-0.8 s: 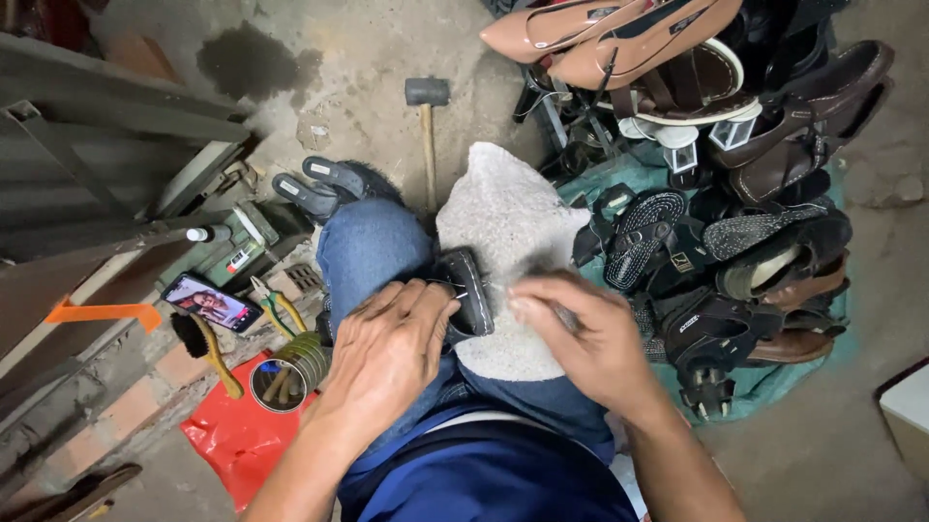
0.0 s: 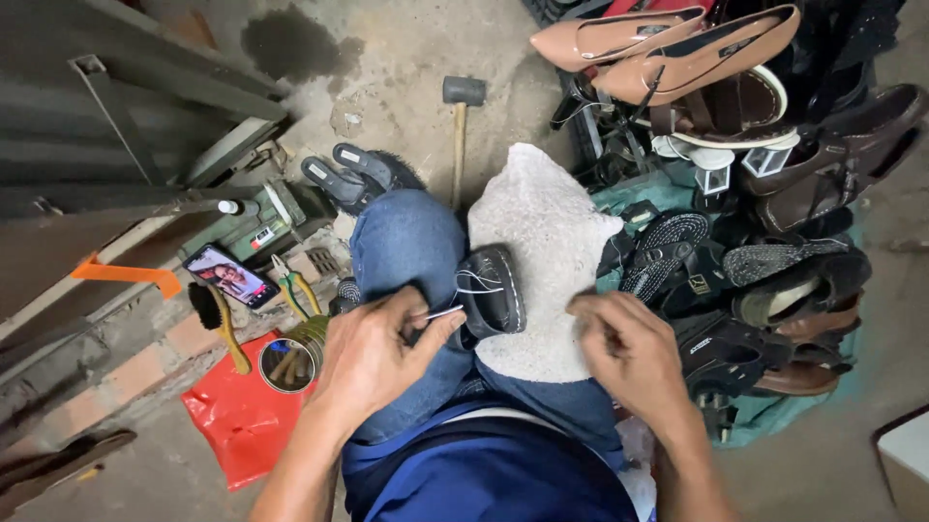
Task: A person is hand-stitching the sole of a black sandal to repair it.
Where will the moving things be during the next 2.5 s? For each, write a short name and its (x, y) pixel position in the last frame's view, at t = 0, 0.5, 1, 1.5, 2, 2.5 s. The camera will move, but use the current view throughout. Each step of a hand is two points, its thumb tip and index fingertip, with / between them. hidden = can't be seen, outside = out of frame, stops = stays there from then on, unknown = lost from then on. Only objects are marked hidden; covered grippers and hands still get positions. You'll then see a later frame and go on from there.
stitching awl: (427, 318) (455, 305) (489, 312) (363, 378) (465, 319) (475, 336)
white stitching thread: (478, 284) (483, 292) (495, 284) (459, 322) (489, 297) (495, 296)
left hand: (458, 321)/(419, 331) (469, 306)/(477, 294) (489, 284)/(477, 284) (391, 383)/(405, 371) (484, 310)/(484, 300) (478, 320)/(488, 300)
right hand: (586, 317)/(563, 314) (513, 354)/(537, 277) (518, 324)/(549, 328) (604, 271)/(609, 283) (532, 300)/(530, 283) (516, 335)/(536, 281)

